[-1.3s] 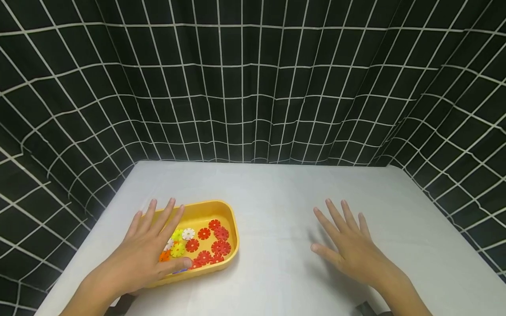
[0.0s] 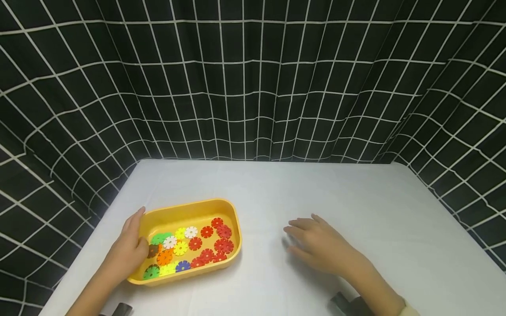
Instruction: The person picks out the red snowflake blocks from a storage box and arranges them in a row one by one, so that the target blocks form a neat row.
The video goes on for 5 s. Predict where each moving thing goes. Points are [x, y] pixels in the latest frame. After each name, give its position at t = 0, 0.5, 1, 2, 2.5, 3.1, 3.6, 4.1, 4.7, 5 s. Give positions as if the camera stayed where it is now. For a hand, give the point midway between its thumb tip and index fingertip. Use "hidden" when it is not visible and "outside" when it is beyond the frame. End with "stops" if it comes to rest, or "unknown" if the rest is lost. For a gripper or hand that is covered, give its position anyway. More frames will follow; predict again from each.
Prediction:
red snowflake block: [207, 255] [207, 255] [207, 255] hidden hidden [202, 250] [203, 248] [207, 248] [206, 235] [211, 228]
right hand: [293, 239] [257, 238] [225, 240] [203, 263] [199, 265] [205, 255] [201, 253] [211, 246] [211, 234] [217, 226]

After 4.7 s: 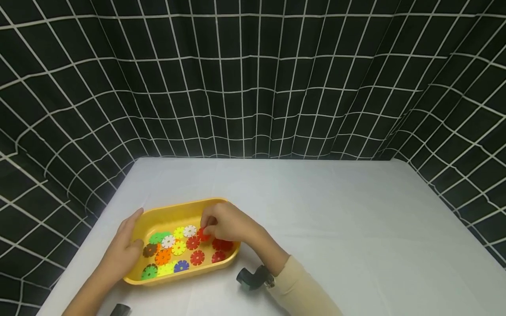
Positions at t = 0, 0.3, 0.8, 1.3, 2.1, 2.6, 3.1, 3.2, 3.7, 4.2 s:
red snowflake block: [204, 234] [209, 227] [220, 218] [232, 212] [245, 212] [244, 216] stops
right hand: [209, 233] [215, 225] [227, 215] [240, 208] [254, 207] [254, 211] [252, 214] [251, 210] [216, 224] [217, 245]

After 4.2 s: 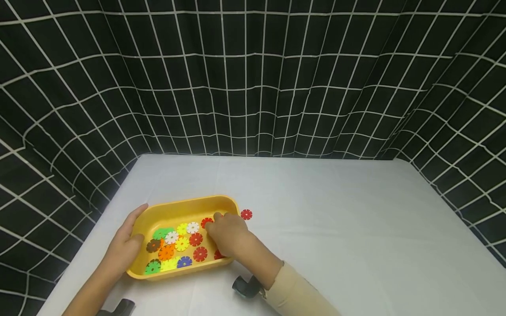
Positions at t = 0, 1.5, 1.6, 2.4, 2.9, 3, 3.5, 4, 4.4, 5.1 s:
red snowflake block: hidden hidden hidden [219, 235] [220, 226] [221, 224] [224, 220] [231, 210] [236, 210] [246, 207]
right hand: [220, 241] [218, 241] [218, 241] [219, 239] [221, 233] [222, 232] [227, 226] [232, 218] [236, 210] [249, 204]

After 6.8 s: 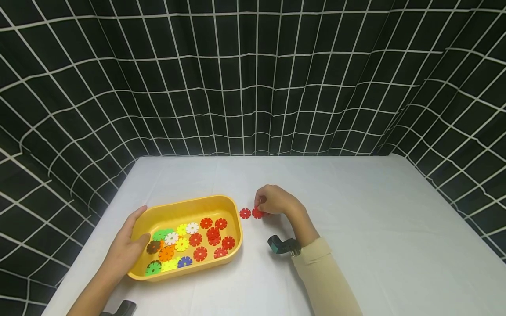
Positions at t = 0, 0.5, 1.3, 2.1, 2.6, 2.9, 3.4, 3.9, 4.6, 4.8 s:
right hand: [263, 210] [261, 214] [260, 214] [253, 215] [252, 215] [252, 214] [252, 214] [252, 215] [257, 202] [251, 198]

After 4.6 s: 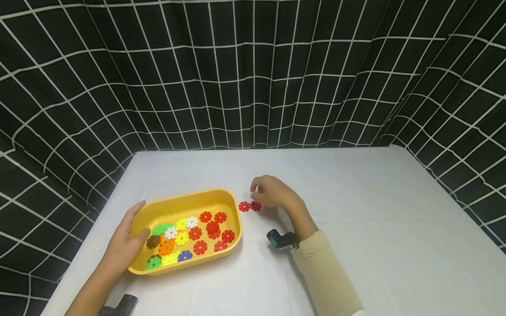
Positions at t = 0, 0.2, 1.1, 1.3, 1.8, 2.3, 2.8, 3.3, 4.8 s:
red snowflake block: [200, 248] [200, 248] [200, 248] [201, 250] [201, 252] [207, 247] [208, 244] [208, 240] [219, 224]
right hand: [256, 196] [250, 192] [202, 249] [205, 252] [204, 257] [212, 250] [211, 244] [211, 239] [222, 220]

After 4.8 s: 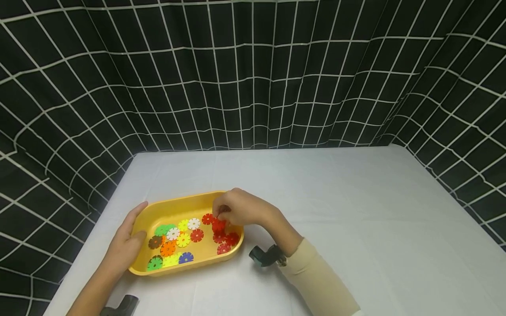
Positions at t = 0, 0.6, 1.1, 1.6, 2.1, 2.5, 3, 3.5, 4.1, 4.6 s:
red snowflake block: [219, 224] [223, 217] [225, 212] [231, 208] [239, 204] [246, 203] [257, 204] [266, 206] stops
right hand: [223, 220] [227, 213] [231, 209] [237, 205] [245, 201] [252, 198] [263, 200] [271, 201] [272, 201] [261, 197]

